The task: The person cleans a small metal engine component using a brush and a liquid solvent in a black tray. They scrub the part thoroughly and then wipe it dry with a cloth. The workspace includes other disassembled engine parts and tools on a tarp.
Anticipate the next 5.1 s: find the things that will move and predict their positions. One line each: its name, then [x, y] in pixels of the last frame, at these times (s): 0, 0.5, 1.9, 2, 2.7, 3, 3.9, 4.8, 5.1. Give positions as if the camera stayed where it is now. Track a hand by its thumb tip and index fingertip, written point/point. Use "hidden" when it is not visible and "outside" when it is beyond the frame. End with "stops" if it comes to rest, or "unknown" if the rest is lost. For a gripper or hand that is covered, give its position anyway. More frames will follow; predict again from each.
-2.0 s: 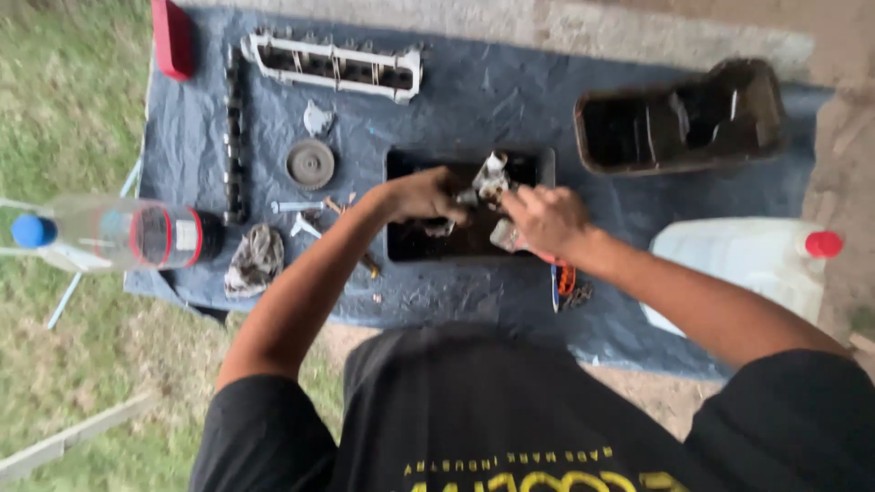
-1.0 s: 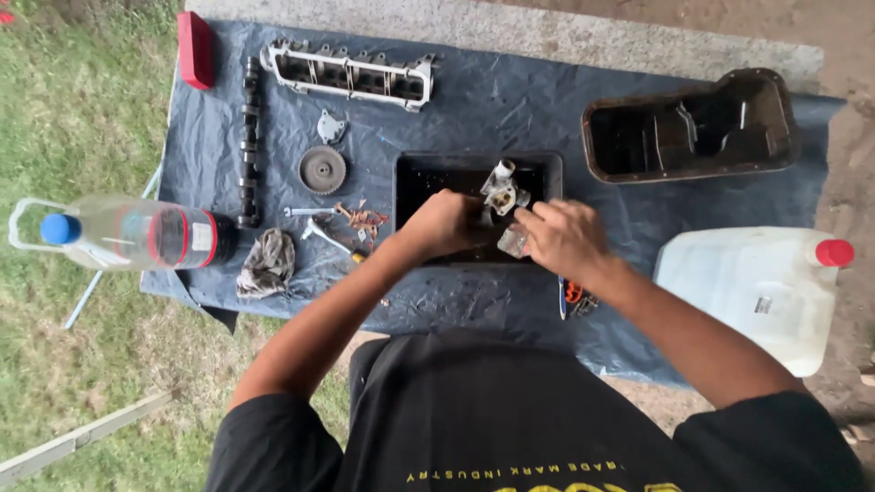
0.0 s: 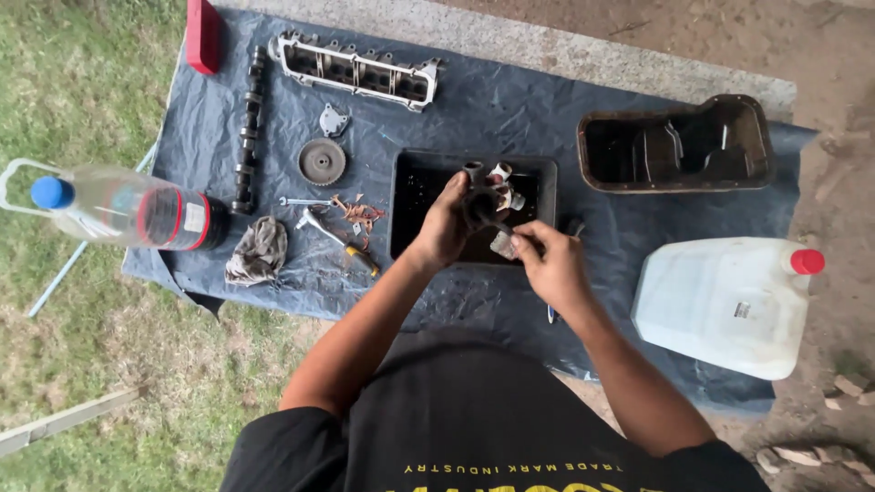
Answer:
small flanged metal engine housing: [479, 202] [472, 193] [484, 190] [486, 190] [424, 177] [433, 200] [439, 209] [440, 217] [438, 221]
orange-handled paintbrush: [507, 246] [507, 246] [507, 246] [507, 246] [507, 246] [507, 246] [463, 151] [379, 81] [360, 60]
small dark wire brush: [503, 228] [493, 212] [501, 212] [500, 216] [497, 221] [477, 240] hidden hidden hidden
left hand: [464, 173]/[483, 173] [454, 170]/[470, 170] [477, 166]/[489, 165] [477, 164]/[496, 171] [423, 160]/[424, 167] [418, 169]/[438, 183] [445, 198]/[436, 198] [436, 211]/[439, 209] [433, 212]/[436, 213]
right hand: [513, 237]/[513, 233] [491, 215]/[495, 222] [508, 217]/[513, 230] [503, 219]/[505, 225] [510, 232]/[513, 239] [486, 251]/[491, 247] [523, 244]/[528, 232] [459, 201]/[461, 195] [454, 185]/[456, 181]

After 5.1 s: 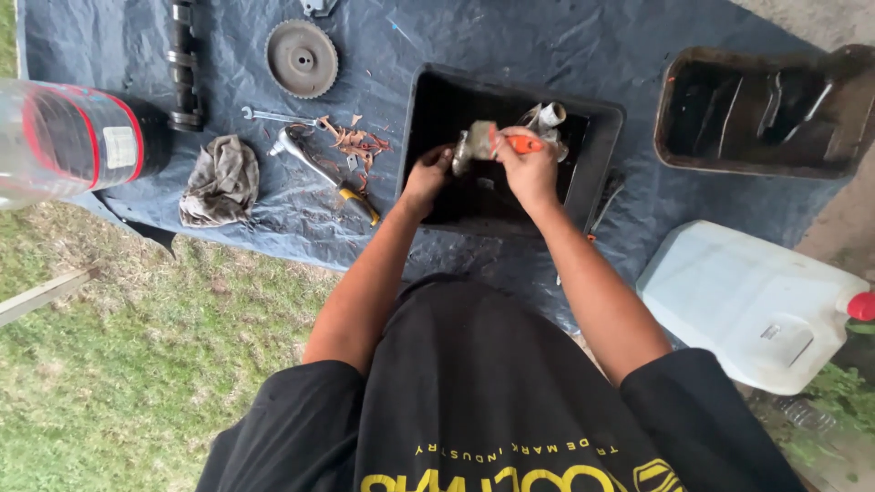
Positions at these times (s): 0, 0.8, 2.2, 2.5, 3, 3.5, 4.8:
orange-handled paintbrush: [503, 142] [525, 171] [494, 194] [482, 190] [515, 197] [534, 198] [542, 198]
left hand: [451, 147]/[452, 144] [459, 172]/[434, 126] [453, 173]/[458, 140] [459, 172]/[463, 144] [470, 186]/[454, 127] [442, 162]/[444, 151] [469, 146]/[476, 145]
right hand: [495, 137]/[498, 133] [519, 163]/[522, 155] [472, 177]/[474, 168] [464, 170]/[465, 162] [501, 175]/[504, 170] [516, 173]/[516, 170] [511, 173]/[516, 167]

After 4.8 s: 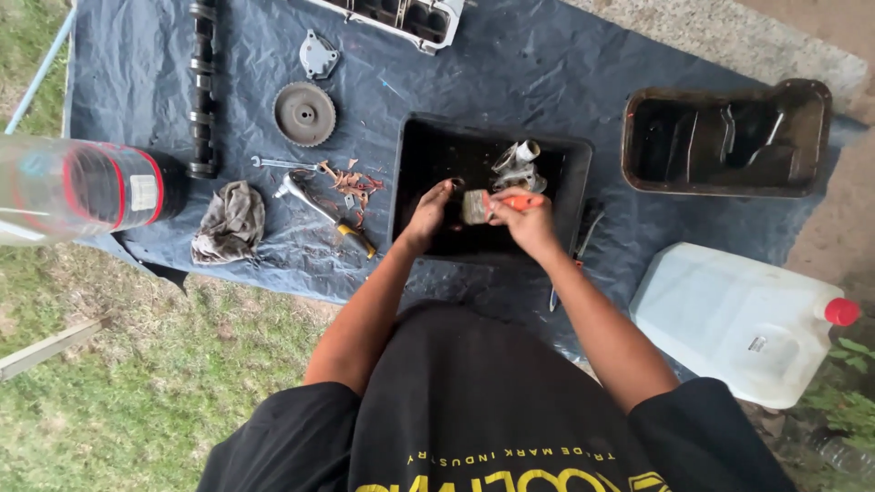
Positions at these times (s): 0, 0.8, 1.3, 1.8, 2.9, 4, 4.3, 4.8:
small flanged metal engine housing: [453, 198] [451, 204] [441, 177] [451, 196] [463, 209] [452, 210] [456, 188] [477, 207]
orange-handled paintbrush: [498, 205] [508, 197] [471, 240] [475, 305] [504, 262] [494, 294] [537, 246] [558, 260]
left hand: [451, 181]/[459, 180] [463, 201]/[466, 196] [449, 161]/[448, 163] [474, 187]/[460, 182] [489, 192]/[472, 190] [468, 185]/[465, 195] [463, 166]/[465, 169] [478, 195]/[467, 185]
right hand: [490, 202]/[495, 196] [499, 196]/[502, 187] [478, 208]/[474, 203] [458, 250]/[456, 242] [475, 234]/[476, 228] [476, 295]/[461, 257] [512, 211]/[518, 213] [571, 249]/[574, 255]

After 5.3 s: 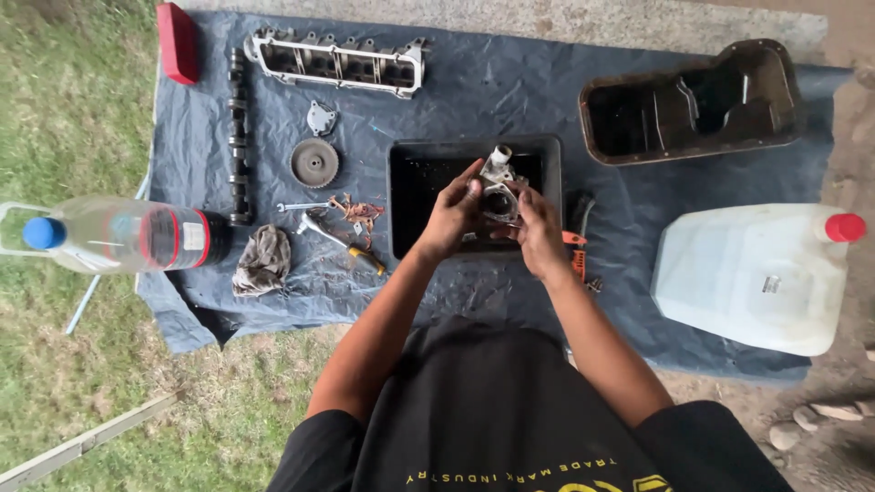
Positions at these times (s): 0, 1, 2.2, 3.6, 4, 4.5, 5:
small flanged metal engine housing: [498, 204] [505, 193] [505, 179] [496, 196] [452, 214] [506, 212] [462, 218]
left hand: [479, 182]/[479, 167] [486, 201]/[484, 195] [486, 190]/[477, 162] [497, 214]/[480, 183] [452, 219]/[450, 197] [289, 265]/[266, 245] [228, 258]/[241, 255]
right hand: [522, 188]/[507, 179] [502, 215]/[516, 177] [501, 204]/[541, 143] [491, 188]/[505, 167] [460, 192]/[465, 188] [489, 206]/[503, 198] [449, 205]/[451, 199]

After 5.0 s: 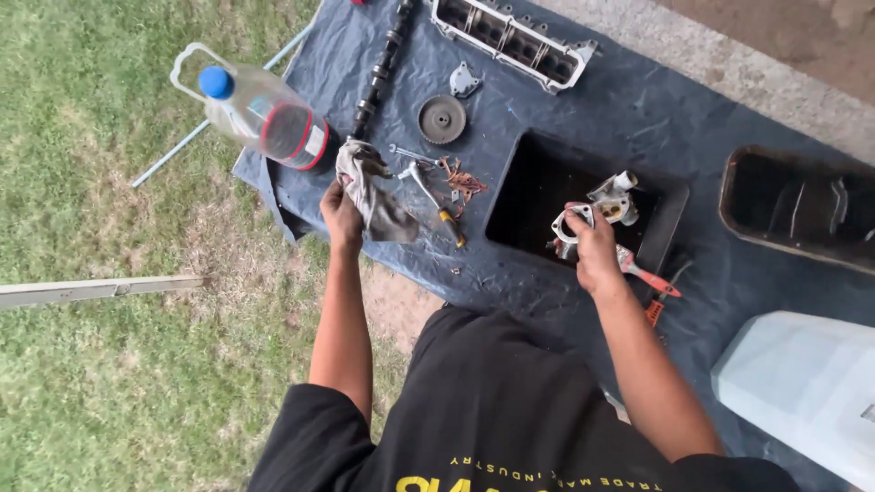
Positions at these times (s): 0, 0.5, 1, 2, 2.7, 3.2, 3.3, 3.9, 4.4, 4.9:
small flanged metal engine housing: [573, 227] [586, 238] [566, 251] [511, 264] [579, 280] [513, 338] [514, 297] hidden hidden hidden
stained grey-white rag: [372, 191] [309, 197] [186, 295] [440, 273] [441, 317] [465, 345] [514, 357] [522, 312] [523, 320] [535, 287]
left hand: [345, 176]/[356, 177] [294, 199]/[265, 198] [146, 305]/[165, 300] [359, 278]/[378, 260] [400, 283]/[408, 288] [427, 313]/[447, 296] [476, 316]/[481, 283] [488, 281]/[493, 261] [519, 279]/[513, 234] [531, 260]/[521, 205]
right hand: [567, 209]/[569, 205] [579, 221]/[580, 215] [555, 232]/[558, 231] [497, 298]/[506, 229] [571, 326]/[569, 241] [525, 397]/[491, 301] [513, 372]/[486, 278] [585, 267]/[581, 265] [547, 311]/[537, 277] [556, 270]/[560, 245]

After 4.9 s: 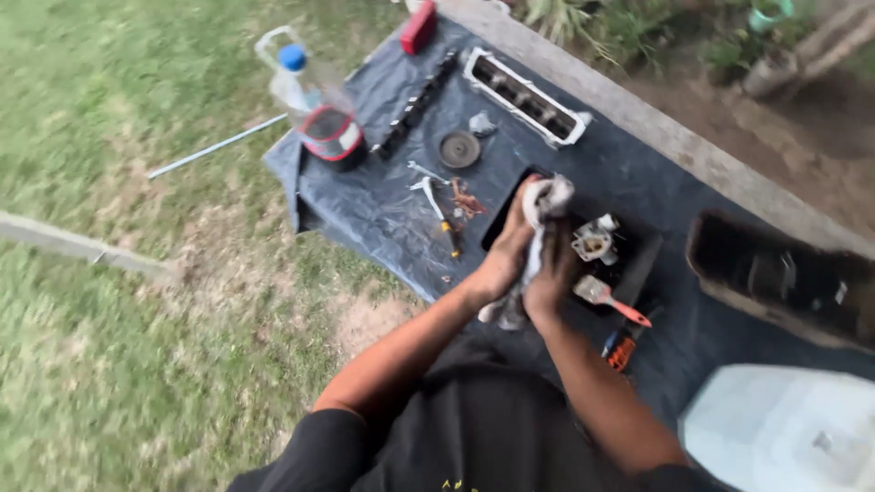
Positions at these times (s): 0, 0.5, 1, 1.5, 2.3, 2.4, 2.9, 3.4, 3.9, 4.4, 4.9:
stained grey-white rag: [535, 239] [563, 238] [605, 245] [576, 229] [569, 204] [570, 204] [590, 230] [581, 212] [583, 245] [589, 232] [594, 261]
left hand: [534, 217]/[530, 179] [555, 216]/[558, 180] [597, 218]/[612, 187] [570, 195]/[581, 174] [555, 169]/[581, 153] [558, 160]/[592, 165] [596, 192]/[582, 164] [575, 182]/[586, 206] [587, 204]/[592, 215] [584, 191]/[591, 199] [597, 222]/[588, 234]
right hand: [553, 232]/[558, 216] [569, 229]/[572, 219] [612, 220]/[616, 235] [577, 235]/[580, 225] [563, 222]/[571, 202] [566, 214]/[575, 193] [593, 193]/[608, 207] [573, 211]/[600, 182] [601, 199]/[604, 205] [604, 214]/[601, 214] [616, 228]/[630, 227]

